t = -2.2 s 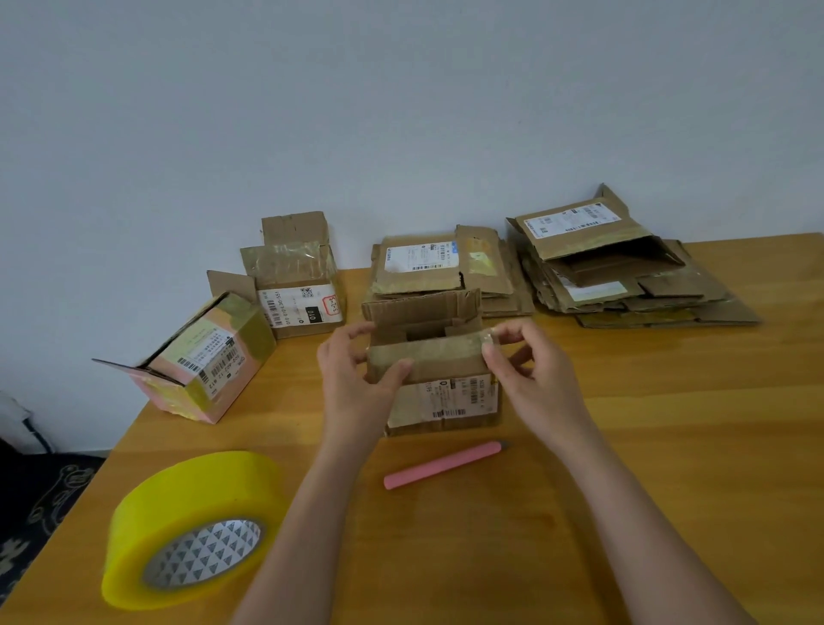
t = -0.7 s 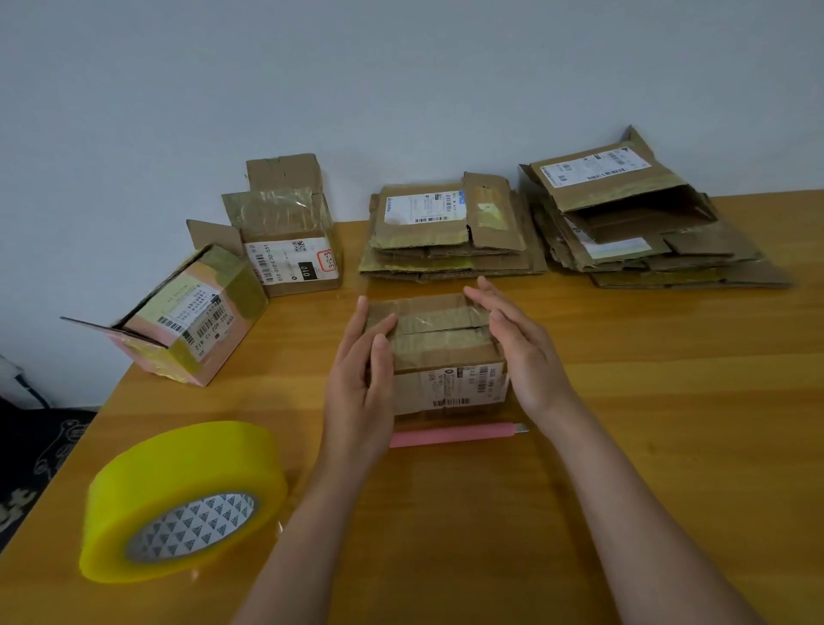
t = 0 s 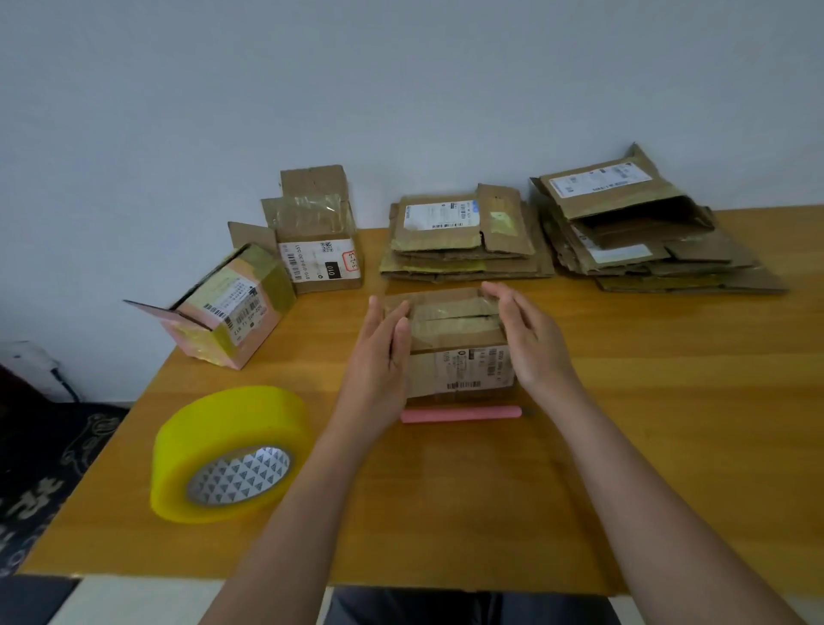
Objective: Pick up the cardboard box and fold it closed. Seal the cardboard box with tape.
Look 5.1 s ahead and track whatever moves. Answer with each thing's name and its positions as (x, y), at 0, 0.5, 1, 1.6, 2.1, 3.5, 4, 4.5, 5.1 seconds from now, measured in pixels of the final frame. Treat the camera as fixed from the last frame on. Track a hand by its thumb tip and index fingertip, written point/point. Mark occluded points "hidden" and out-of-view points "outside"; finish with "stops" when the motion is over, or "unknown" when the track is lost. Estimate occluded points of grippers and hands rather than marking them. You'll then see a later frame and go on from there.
yellow tape roll: (232, 454) (232, 454) (246, 445) (206, 310) (301, 226) (384, 184) (407, 138) (399, 160) (386, 192)
left hand: (410, 318)/(407, 296) (298, 322)/(284, 277) (240, 489)/(222, 478) (150, 355)/(147, 322) (261, 261)/(289, 250) (367, 206)/(385, 199) (388, 169)/(409, 162) (381, 188)/(397, 177) (372, 217)/(383, 210)
right hand: (502, 296)/(480, 285) (463, 310)/(451, 288) (283, 477)/(288, 427) (265, 348)/(272, 310) (416, 307)/(402, 319) (472, 268)/(460, 227) (473, 287)/(458, 258) (543, 263)/(485, 265) (512, 246)/(488, 276)

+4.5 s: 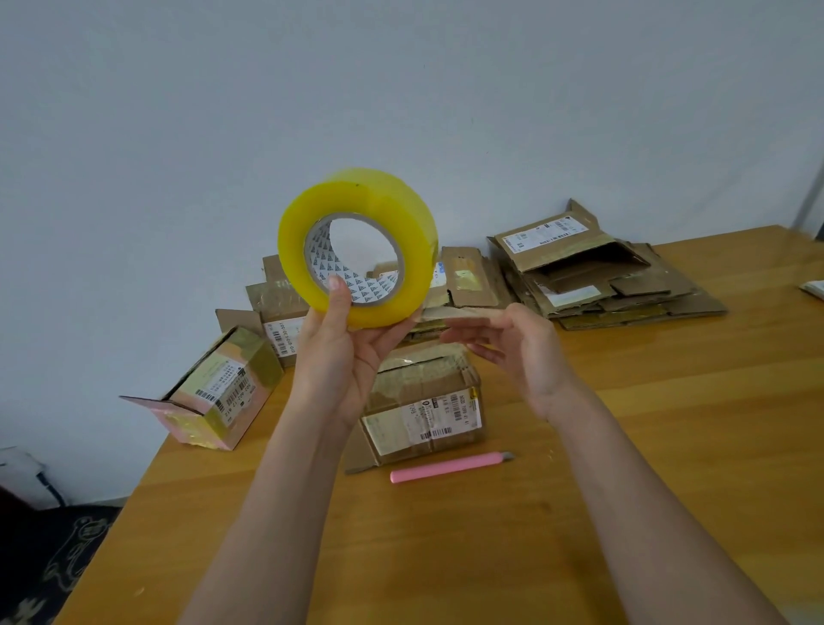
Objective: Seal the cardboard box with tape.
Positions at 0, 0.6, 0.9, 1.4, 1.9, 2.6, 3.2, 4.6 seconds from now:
small cardboard box with white label: (420, 406) (420, 406) (420, 406) (420, 406) (420, 406) (420, 406) (409, 419) (407, 400)
yellow tape roll: (358, 250) (351, 274) (358, 287) (376, 315) (388, 320) (389, 322) (378, 323) (290, 376)
left hand: (343, 277)/(358, 265) (340, 299)/(351, 290) (342, 311)/(348, 302) (362, 337)/(363, 326) (373, 345)/(370, 331) (375, 337)/(370, 325) (360, 335)/(360, 340) (272, 398)/(269, 382)
right hand: (491, 321)/(445, 327) (463, 309)/(448, 336) (465, 319)/(461, 332) (466, 338)/(462, 352) (466, 351)/(465, 366) (479, 357)/(469, 345) (464, 369)/(451, 366) (345, 432)/(383, 364)

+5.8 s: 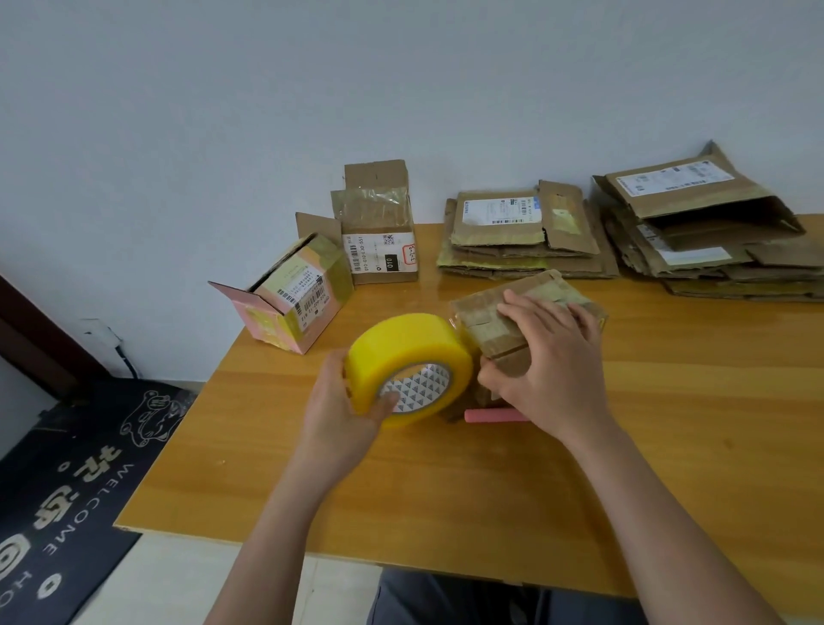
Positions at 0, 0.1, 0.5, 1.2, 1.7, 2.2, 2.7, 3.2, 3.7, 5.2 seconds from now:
small cardboard box with white label: (512, 335) (511, 335) (516, 331) (513, 335) (517, 338) (510, 337) (476, 341) stops
yellow tape roll: (408, 369) (411, 368) (415, 391) (411, 428) (388, 456) (399, 446) (400, 446) (393, 444) (382, 445) (376, 464)
pink utility knife: (502, 415) (502, 415) (502, 415) (502, 415) (502, 415) (502, 415) (516, 419) (578, 385) (520, 368) (582, 333)
left hand: (394, 390)/(364, 351) (405, 369)/(368, 318) (458, 353)/(447, 313) (448, 335)/(458, 351) (453, 379)/(439, 352) (451, 378)/(463, 366) (453, 363)/(462, 376) (450, 357)/(427, 376) (443, 360)/(436, 375) (417, 373)/(423, 385)
right hand: (480, 358)/(499, 311) (481, 358)/(500, 311) (483, 351)/(487, 313) (487, 352)/(485, 313) (481, 346)/(486, 318) (474, 347)/(489, 323) (550, 409)/(541, 407) (562, 408)/(568, 409) (488, 359)/(479, 346) (546, 317)/(540, 299)

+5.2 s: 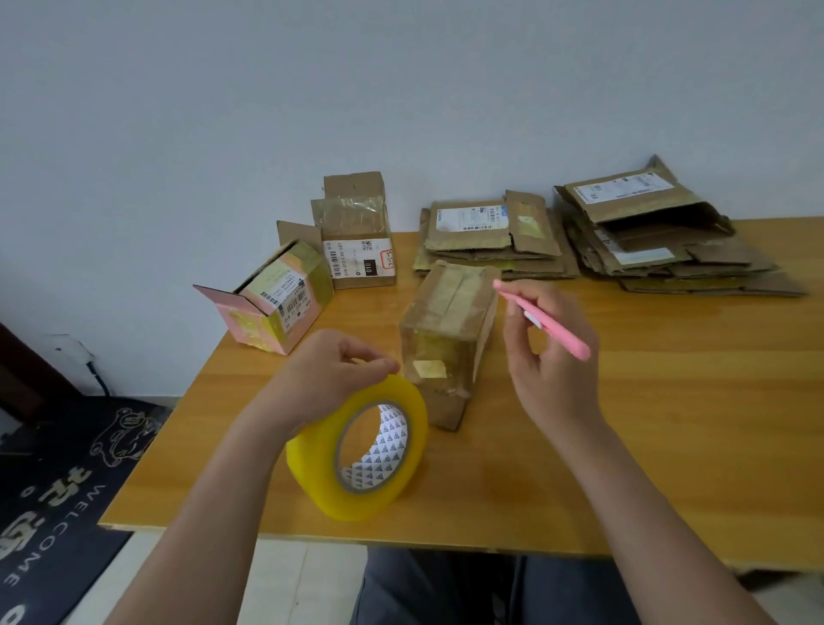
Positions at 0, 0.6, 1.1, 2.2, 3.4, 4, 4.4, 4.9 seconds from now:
small cardboard box with white label: (449, 335) (449, 335) (449, 335) (449, 335) (482, 324) (488, 322) stops
yellow tape roll: (359, 446) (378, 453) (374, 454) (278, 420) (285, 407) stops
pink utility knife: (542, 320) (523, 406) (532, 398) stops
left hand: (396, 360)/(401, 371) (440, 380)/(443, 384) (432, 385)/(427, 386) (259, 396)/(307, 364) (416, 302)/(421, 316) (445, 296)/(425, 275) (439, 295)/(447, 306) (447, 297)/(449, 307)
right hand: (508, 304)/(503, 288) (498, 377)/(494, 393) (432, 380)/(435, 400) (339, 426)/(364, 435) (531, 284)/(530, 299) (536, 295)/(540, 276) (527, 283)/(521, 312) (535, 285)/(524, 308)

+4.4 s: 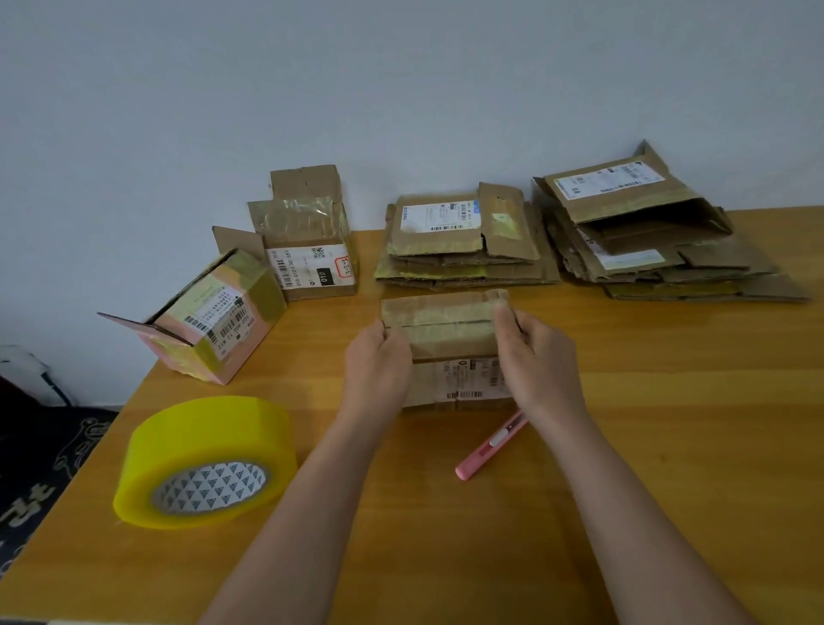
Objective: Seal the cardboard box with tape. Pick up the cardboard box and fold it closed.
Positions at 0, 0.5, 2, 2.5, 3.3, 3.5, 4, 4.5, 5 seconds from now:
small cardboard box with white label: (449, 349) (452, 349) (516, 317) (490, 323) (288, 317) (271, 320) stops
cardboard box with blue-marked label: (458, 224) (458, 224) (458, 224) (458, 224) (458, 224) (458, 224) (459, 223) (468, 223) (454, 332)
left hand: (391, 319)/(404, 328) (400, 321)/(404, 332) (463, 353)/(439, 305) (441, 346)/(422, 291) (354, 365)/(327, 317) (356, 346)/(328, 301) (417, 279)/(397, 233) (417, 250)/(405, 216) (354, 269)/(361, 244)
right hand: (493, 304)/(488, 336) (502, 307)/(490, 334) (578, 346)/(593, 308) (544, 316)/(573, 276) (381, 289)/(386, 262) (440, 276)/(446, 250) (517, 271)/(530, 232) (537, 239)/(537, 227) (555, 256)/(565, 292)

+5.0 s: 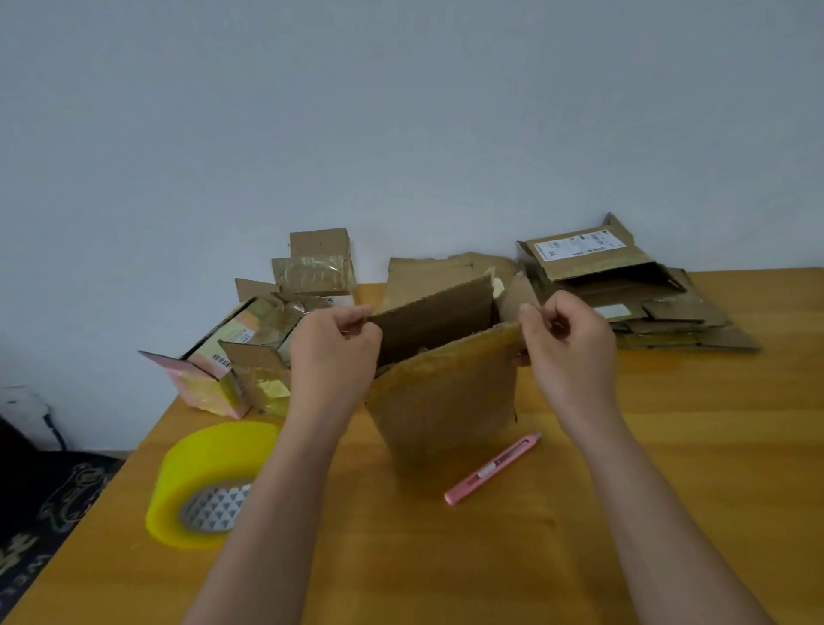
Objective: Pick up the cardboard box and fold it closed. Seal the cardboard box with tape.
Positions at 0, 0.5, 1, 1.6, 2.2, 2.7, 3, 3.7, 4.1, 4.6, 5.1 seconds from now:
yellow tape roll: (210, 485) (210, 485) (210, 485) (210, 485) (210, 485) (210, 485) (210, 485) (210, 485) (210, 485) (240, 477) (244, 450)
cardboard box with blue-marked label: (445, 371) (434, 398) (434, 395) (425, 404) (430, 415) (439, 413) (438, 411) (441, 413) (425, 422) stops
left hand: (363, 316)/(369, 296) (397, 384)/(392, 344) (385, 370)/(362, 313) (370, 379)/(378, 353) (379, 385)/(388, 356) (390, 384)/(396, 362) (389, 374)/(393, 361) (383, 356)/(387, 354) (290, 360)/(285, 327) (236, 512)/(204, 504) (199, 485)/(192, 447)
right hand: (525, 309)/(534, 337) (523, 345)/(473, 340) (485, 346)/(491, 297) (464, 362)/(449, 340) (471, 373)/(462, 352) (490, 376)/(475, 368) (485, 363)/(483, 364) (491, 355)/(486, 349) (463, 375)/(452, 362) (272, 507)/(278, 479) (281, 483)/(281, 467)

